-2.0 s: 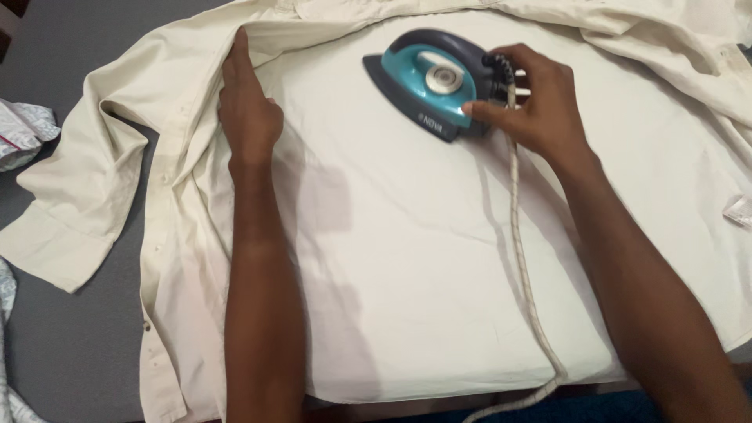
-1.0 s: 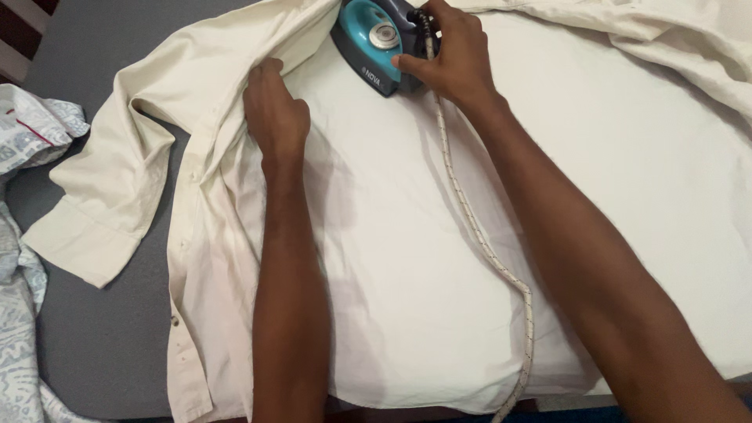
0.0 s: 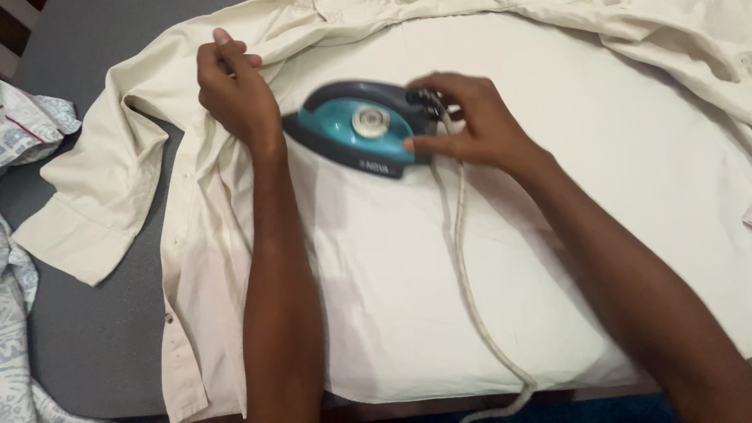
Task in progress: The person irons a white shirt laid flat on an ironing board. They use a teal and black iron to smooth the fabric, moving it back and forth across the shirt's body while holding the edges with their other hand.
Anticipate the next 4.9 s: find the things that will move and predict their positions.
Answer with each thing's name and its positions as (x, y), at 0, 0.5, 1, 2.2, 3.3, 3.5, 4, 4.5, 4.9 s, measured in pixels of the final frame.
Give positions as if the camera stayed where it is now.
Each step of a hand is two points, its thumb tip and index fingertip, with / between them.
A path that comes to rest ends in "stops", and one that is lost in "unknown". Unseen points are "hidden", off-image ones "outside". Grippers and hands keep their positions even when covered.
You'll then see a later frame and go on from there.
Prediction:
teal and black iron: (362, 127) (462, 82) (384, 175) (382, 165) (407, 151) (433, 113) (373, 249) (394, 179) (386, 292)
left hand: (216, 33)/(241, 54) (211, 39)/(237, 54) (166, 41)/(202, 52) (227, 162)/(219, 153) (258, 141)/(249, 131) stops
right hand: (406, 149)/(409, 94) (490, 111)/(520, 62) (441, 200)/(440, 138) (426, 188)/(432, 132) (458, 175)/(462, 116) (469, 143)/(490, 91) (447, 254)/(416, 203) (457, 200)/(444, 140) (475, 283)/(424, 239)

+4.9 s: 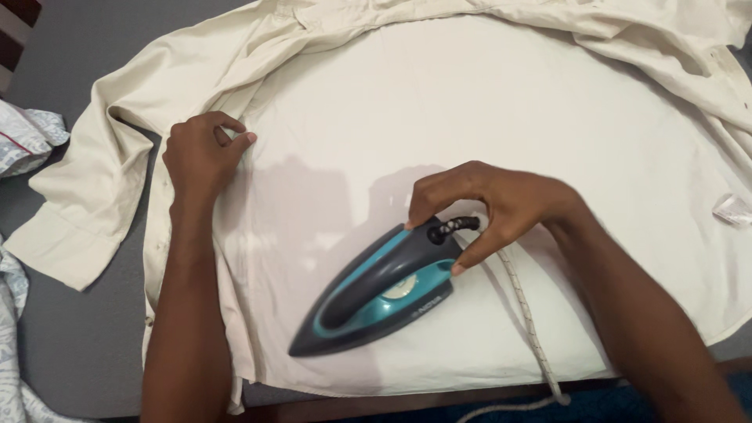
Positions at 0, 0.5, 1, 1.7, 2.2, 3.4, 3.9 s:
teal and black iron: (380, 288) (412, 141) (414, 176) (425, 115) (428, 98) (436, 155) (417, 261)
right hand: (466, 277)/(416, 235) (466, 161)/(466, 105) (480, 189)/(466, 134) (465, 146)/(480, 96) (465, 126)/(487, 74) (502, 168)/(482, 109) (495, 237)/(445, 197)

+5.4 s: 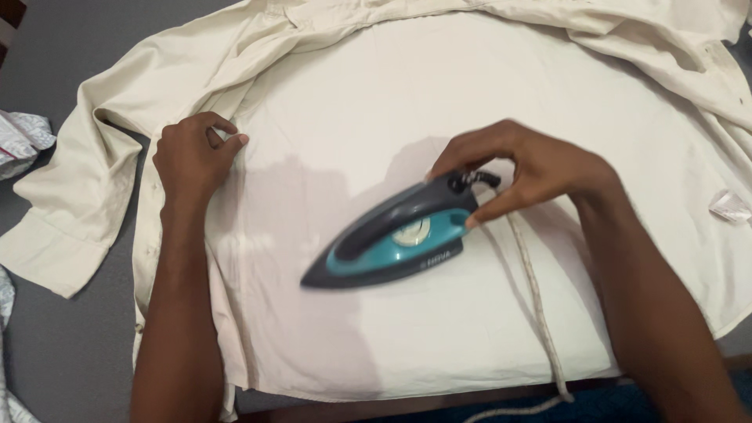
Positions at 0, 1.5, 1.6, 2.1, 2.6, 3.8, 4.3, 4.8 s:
teal and black iron: (394, 235) (465, 121) (451, 113) (500, 143) (443, 83) (586, 44) (444, 100) (508, 62)
right hand: (474, 232)/(432, 183) (523, 142)/(526, 86) (504, 139)/(514, 84) (558, 186)/(556, 109) (459, 117)/(482, 50) (593, 73)/(641, 23) (477, 134)/(485, 63) (525, 91)/(555, 27)

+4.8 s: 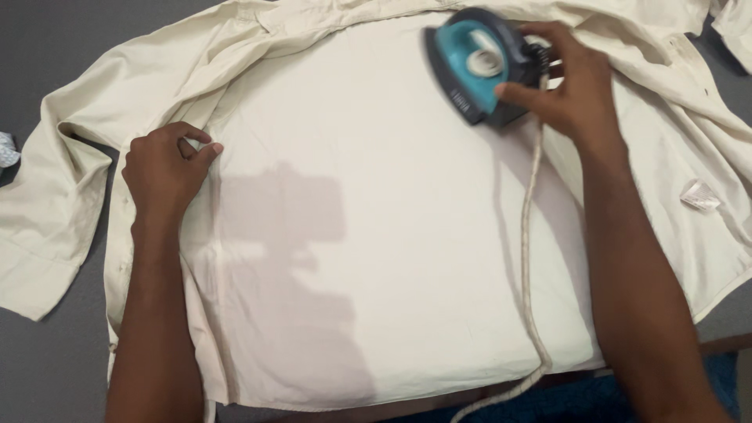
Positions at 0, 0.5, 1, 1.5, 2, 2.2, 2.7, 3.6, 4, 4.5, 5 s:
teal and black iron: (482, 66) (493, 64) (422, 147) (526, 69) (466, 111) (447, 170) (511, 88) (455, 145) (503, 110) (499, 101) (461, 149)
right hand: (500, 94)/(525, 32) (517, 92)/(541, 36) (488, 163)/(465, 100) (570, 98)/(589, 34) (515, 114)/(516, 65) (508, 160)/(483, 114) (559, 90)/(575, 45) (511, 127)/(491, 88) (558, 100)/(551, 51) (539, 86)/(547, 43) (505, 135)/(499, 91)

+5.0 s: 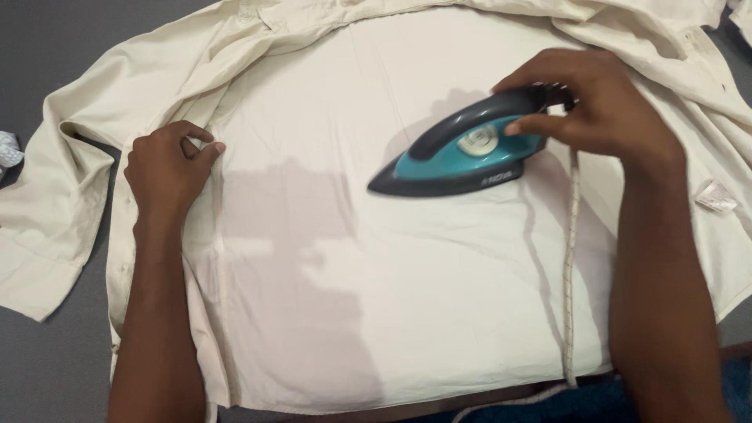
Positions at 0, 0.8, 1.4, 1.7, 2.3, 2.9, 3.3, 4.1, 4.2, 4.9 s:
teal and black iron: (464, 147) (490, 126) (509, 120) (537, 91) (433, 120) (489, 90) (428, 147) (395, 149) (379, 184) (418, 150)
left hand: (220, 153)/(207, 144) (224, 152)/(211, 143) (222, 151)/(209, 142) (223, 151)/(210, 142) (225, 152)/(208, 143) (218, 151)/(207, 142) (214, 151)/(207, 142) (274, 188)/(263, 138) (270, 202)/(262, 135) (234, 183)/(229, 136)
right hand: (509, 133)/(503, 89) (534, 111)/(538, 73) (555, 109)/(561, 68) (580, 86)/(603, 44) (480, 126)/(473, 69) (531, 98)/(547, 47) (487, 160)/(472, 101) (440, 161)/(432, 102) (440, 194)/(420, 139) (472, 160)/(461, 102)

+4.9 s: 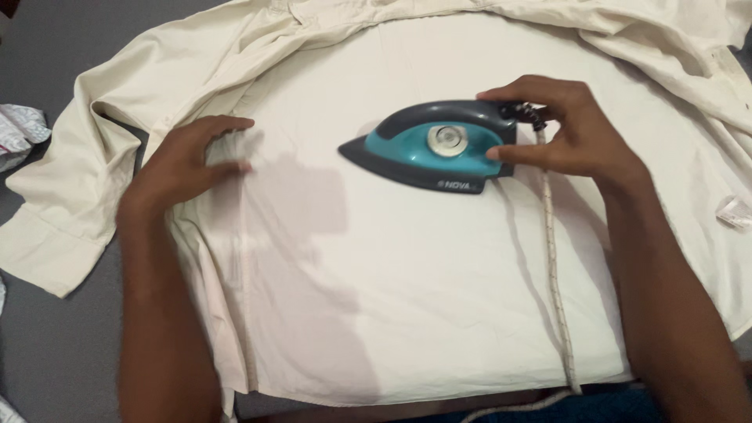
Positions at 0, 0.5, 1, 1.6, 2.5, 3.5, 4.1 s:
teal and black iron: (435, 146) (440, 207) (427, 144) (470, 127) (489, 126) (495, 107) (476, 198)
left hand: (250, 173)/(247, 125) (244, 203)/(248, 127) (277, 173)/(271, 124) (270, 165)/(269, 127) (265, 160)/(267, 127) stops
right hand: (489, 157)/(481, 98) (515, 202)/(481, 153) (481, 158)/(472, 98) (527, 137)/(522, 78) (552, 136)/(546, 77) (550, 120)/(554, 63) (554, 187)/(519, 141)

